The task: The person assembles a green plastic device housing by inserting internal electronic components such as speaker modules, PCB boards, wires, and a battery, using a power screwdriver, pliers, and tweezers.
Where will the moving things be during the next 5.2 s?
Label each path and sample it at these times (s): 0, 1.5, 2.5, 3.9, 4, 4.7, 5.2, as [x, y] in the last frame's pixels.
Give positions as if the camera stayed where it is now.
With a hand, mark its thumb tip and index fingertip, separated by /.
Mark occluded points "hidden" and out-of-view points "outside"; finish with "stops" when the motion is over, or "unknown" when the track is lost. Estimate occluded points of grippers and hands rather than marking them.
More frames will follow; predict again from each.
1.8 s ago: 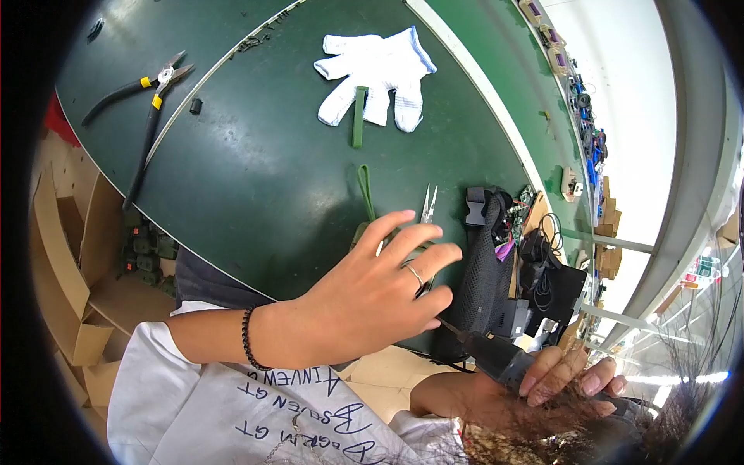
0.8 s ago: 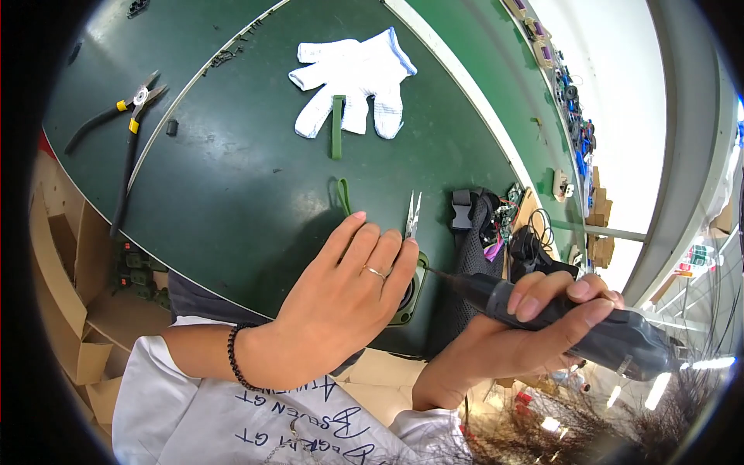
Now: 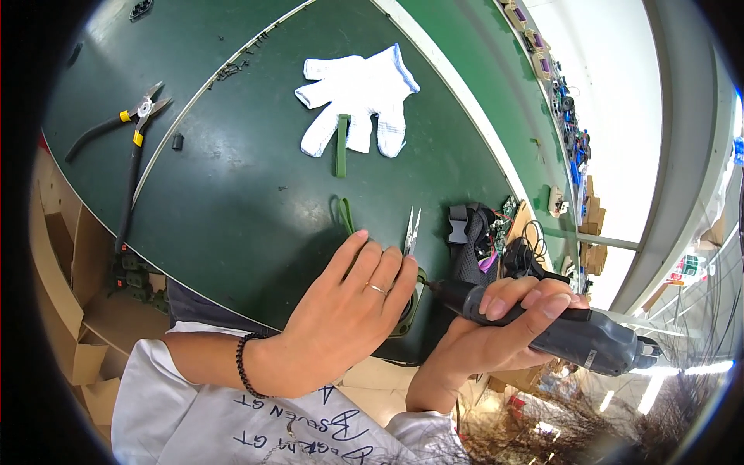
dark gray power screwdriver: [558, 329] [629, 314] stops
green housing half with speaker: [402, 308] [379, 295] [419, 278] [352, 312] [351, 312] [361, 313] [369, 321]
green ribbed housing cover: hidden hidden [354, 307] [272, 263] stops
metal tweezers: [410, 238] [410, 238] [410, 238] [410, 238] [410, 238] [437, 266] [428, 311]
purple cylindrical battery: hidden hidden [409, 279] [351, 316] [349, 316] [359, 319] [368, 322]
green circuit board with LEDs: hidden hidden [427, 251] [364, 285] [363, 285] [376, 289] [386, 295]
left hand: [382, 303]/[402, 259] [335, 330]/[340, 238] [303, 312]/[356, 256] [310, 343]/[346, 274] [309, 341]/[341, 271] [311, 340]/[354, 267] [343, 352]/[392, 277]
right hand: [568, 298]/[570, 294] [509, 293]/[535, 271] [444, 267]/[403, 259] [378, 314]/[383, 294] [375, 315]/[380, 295] [411, 284]/[428, 275] [412, 311]/[429, 300]

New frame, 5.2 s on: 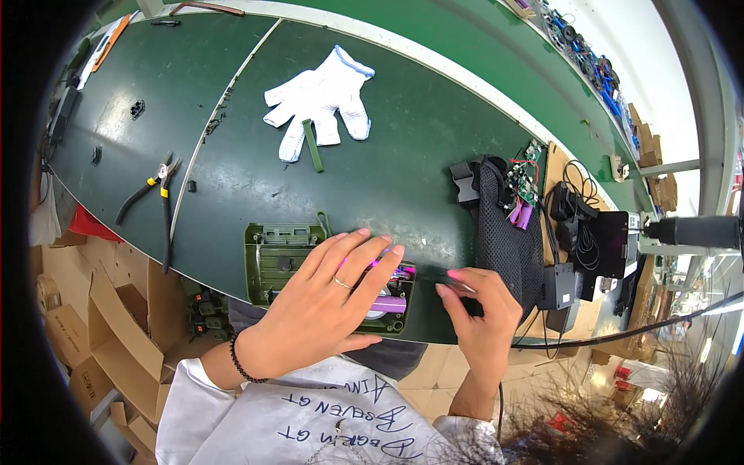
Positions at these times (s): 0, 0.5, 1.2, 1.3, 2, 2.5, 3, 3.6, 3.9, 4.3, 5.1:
metal tweezers: [451, 282] [446, 285] [446, 280] [444, 279] [444, 284] [444, 285] [445, 290] [456, 291] [445, 279] [470, 277] [470, 277]
green circuit board with LEDs: [395, 272] [390, 277] hidden hidden hidden hidden hidden hidden [378, 269] [378, 269] [388, 268]
left hand: [375, 341]/[397, 253] [374, 337]/[392, 262] [364, 326]/[394, 269] [364, 323]/[393, 270] [375, 334]/[390, 268] [379, 339]/[389, 267] [378, 339]/[390, 267] [365, 337]/[392, 266] [358, 351]/[379, 259] [314, 324]/[304, 228] [367, 320]/[368, 294]
right hand: [446, 289]/[460, 273] [428, 307]/[459, 308] [418, 314]/[451, 314] [415, 314]/[449, 313] [413, 315]/[447, 312] [415, 314]/[446, 311] [414, 315]/[449, 312] [426, 317]/[461, 315] [457, 286]/[443, 287] [461, 291]/[466, 281] [377, 334]/[411, 310]

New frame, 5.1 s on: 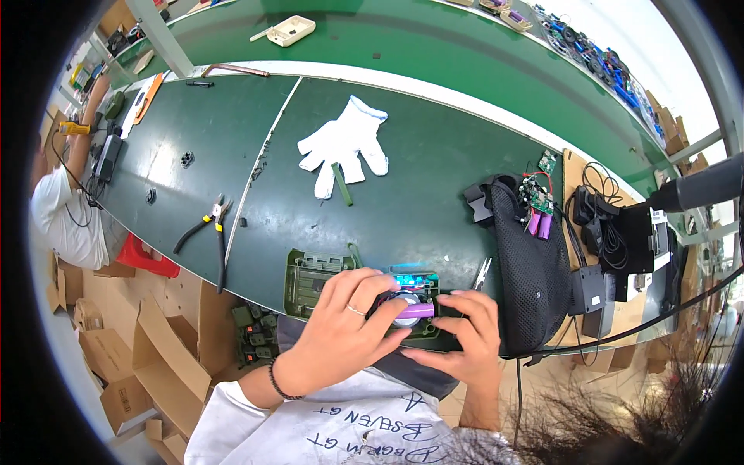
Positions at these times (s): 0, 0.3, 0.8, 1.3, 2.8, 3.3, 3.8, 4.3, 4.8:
green circuit board with LEDs: [410, 281] [411, 282] [415, 281] [409, 267] [409, 252] [414, 253] [417, 257] [414, 260] [412, 261]
left hand: [398, 332]/[396, 307] [396, 322]/[396, 303] [398, 308]/[400, 281] [400, 269]/[406, 254] [377, 289]/[382, 281] [381, 286]/[390, 272] [382, 283]/[384, 275] [383, 277]/[385, 267] [378, 272]/[375, 262]
right hand: [410, 348]/[440, 323] [407, 345]/[433, 328] [405, 345]/[432, 327] [403, 341]/[433, 327] [403, 341]/[433, 327] [405, 336]/[434, 325] [405, 337]/[434, 325] [404, 337]/[433, 325] [429, 319]/[449, 308]

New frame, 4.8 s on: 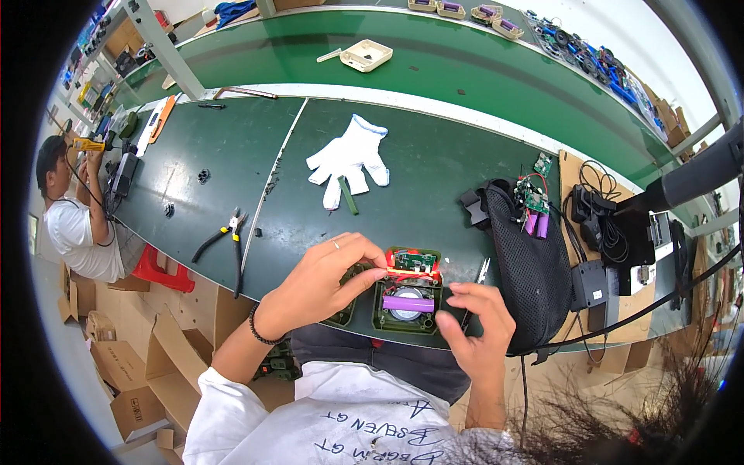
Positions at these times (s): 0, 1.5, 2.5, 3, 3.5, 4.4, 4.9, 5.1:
left hand: [381, 273]/[378, 264] [298, 287]/[300, 281] [382, 271]/[381, 263] [393, 294]/[394, 279] [395, 282]/[394, 273] [337, 250]/[343, 245] [270, 300]/[269, 293] [272, 306]/[267, 301]
right hand: [431, 316]/[450, 305] [430, 281]/[433, 276] [418, 283]/[423, 278] [418, 285]/[423, 277] [415, 288]/[420, 279] [413, 288]/[419, 279] [426, 289]/[432, 280] [429, 284]/[434, 276]

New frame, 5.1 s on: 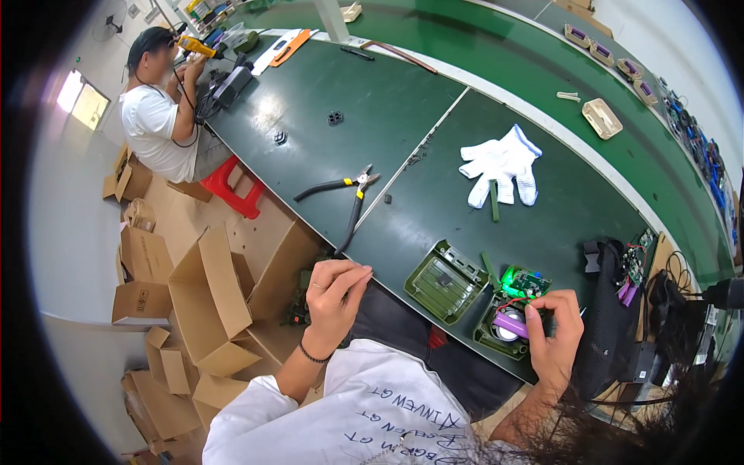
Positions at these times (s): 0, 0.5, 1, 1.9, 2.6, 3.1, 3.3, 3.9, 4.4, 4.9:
green ribbed housing cover: [446, 282] [446, 282] [446, 282] [446, 282] [455, 269] [463, 262] stops
left hand: [365, 275]/[366, 269] [366, 290]/[378, 280] [369, 285]/[370, 280] [395, 303]/[398, 295] [405, 301]/[409, 298] [366, 294]/[365, 288] [368, 291]/[369, 285] [370, 286]/[371, 276] [364, 286]/[364, 277] [435, 344]/[445, 330]
right hand: [528, 311]/[537, 307] [532, 311]/[540, 305] [531, 313]/[539, 307] [540, 314]/[546, 306] [538, 336]/[546, 332] [540, 336]/[547, 332] [541, 335]/[548, 332] [542, 337]/[548, 333] [526, 336]/[539, 329] [482, 361]/[537, 336]

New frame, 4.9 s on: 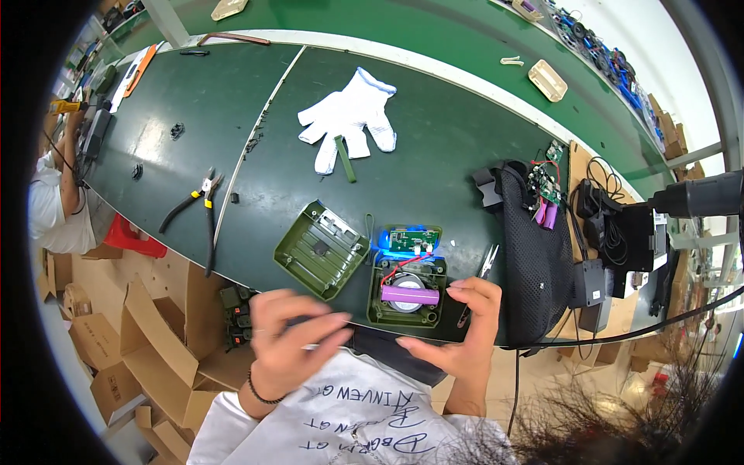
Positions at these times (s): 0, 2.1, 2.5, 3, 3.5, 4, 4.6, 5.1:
left hand: [340, 333]/[339, 319] [370, 279]/[381, 268] [370, 278]/[376, 267] [376, 279]/[384, 271] [374, 273]/[380, 265] [368, 277]/[372, 268] [387, 303]/[407, 271] [381, 308]/[409, 278]

